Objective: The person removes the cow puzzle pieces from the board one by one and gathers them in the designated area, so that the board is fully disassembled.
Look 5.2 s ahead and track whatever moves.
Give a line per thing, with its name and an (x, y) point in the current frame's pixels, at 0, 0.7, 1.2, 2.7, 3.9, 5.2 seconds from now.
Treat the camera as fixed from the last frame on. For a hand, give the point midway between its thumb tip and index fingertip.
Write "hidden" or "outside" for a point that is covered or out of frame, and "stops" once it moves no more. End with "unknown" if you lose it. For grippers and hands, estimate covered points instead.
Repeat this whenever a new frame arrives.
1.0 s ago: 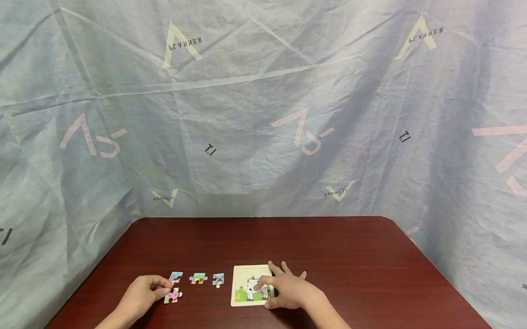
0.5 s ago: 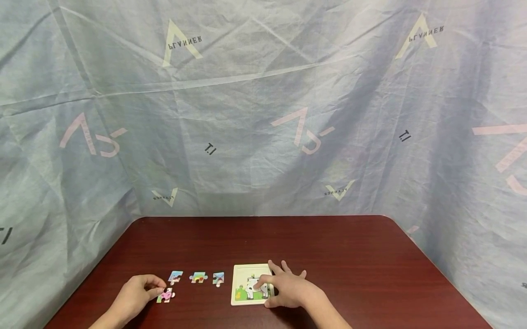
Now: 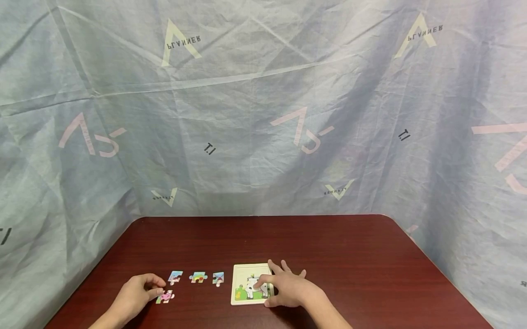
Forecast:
white cow-body center puzzle piece: (252, 281) (252, 281) (252, 281) (252, 281) (253, 280) (240, 280)
left hand: (167, 288) (199, 285) (228, 283) (253, 284) (253, 277) (239, 277)

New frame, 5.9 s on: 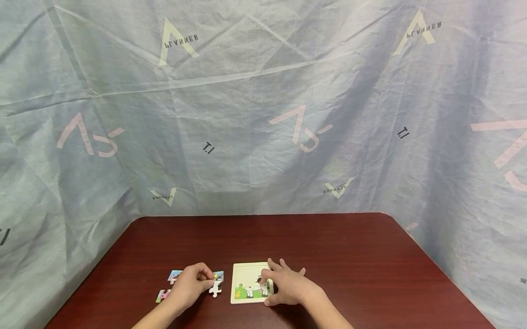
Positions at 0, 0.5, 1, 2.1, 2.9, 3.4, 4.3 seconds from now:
white cow-body center puzzle piece: (215, 288) (202, 291) (192, 295) hidden (191, 294) stops
left hand: (216, 282) (203, 285) (194, 289) (213, 286) (249, 285) (259, 281) (263, 280)

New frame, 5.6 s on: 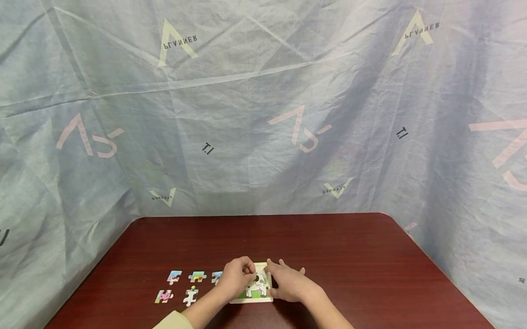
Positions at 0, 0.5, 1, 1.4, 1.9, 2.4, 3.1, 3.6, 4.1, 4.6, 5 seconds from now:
black-spotted cow-rump puzzle piece: (259, 278) (245, 279) (227, 283) (219, 289) (213, 294) stops
left hand: (258, 275) (244, 274) (225, 279) (217, 284) (214, 288) (214, 289) (220, 288) (239, 292) stops

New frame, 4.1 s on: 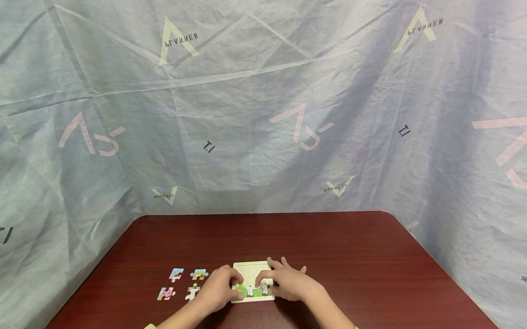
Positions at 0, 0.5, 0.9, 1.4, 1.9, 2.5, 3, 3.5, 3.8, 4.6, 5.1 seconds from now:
yellow-green corner puzzle piece: (241, 291) (241, 291) (241, 289) (239, 291) (236, 290) (214, 294) (193, 301) (171, 306) (163, 308) (156, 313) (157, 313)
left hand: (246, 291) (246, 291) (245, 289) (243, 284) (237, 280) (217, 285) (198, 292) (177, 297) (170, 299) (163, 300) (176, 296)

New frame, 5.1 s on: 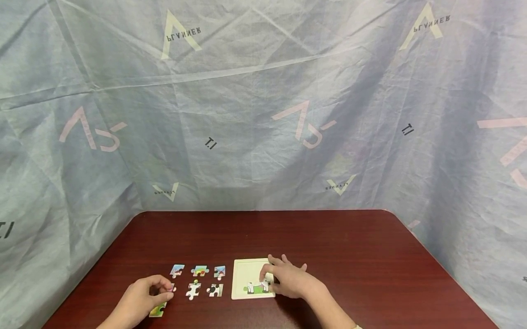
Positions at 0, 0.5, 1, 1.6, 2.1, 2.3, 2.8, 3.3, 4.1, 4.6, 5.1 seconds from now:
cow front-legs and grass puzzle piece: (254, 289) (254, 289) (254, 289) (254, 289) (254, 289) (254, 289) (254, 289) (255, 288) (242, 289) (224, 293) (207, 298)
left hand: (177, 293) (206, 290) (226, 285) (243, 287) (253, 289) (253, 289) (253, 290) (253, 287) (241, 282) (223, 287) (207, 291)

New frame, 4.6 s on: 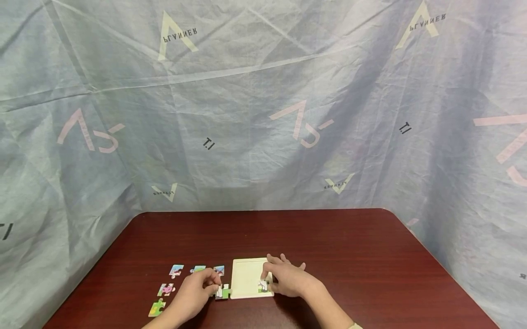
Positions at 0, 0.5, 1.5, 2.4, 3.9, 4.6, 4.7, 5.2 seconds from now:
cow front-legs and grass puzzle piece: (222, 292) (206, 298) (188, 305) (186, 311) stops
left hand: (221, 287) (206, 291) (189, 297) (189, 299) (245, 291) (262, 287) stops

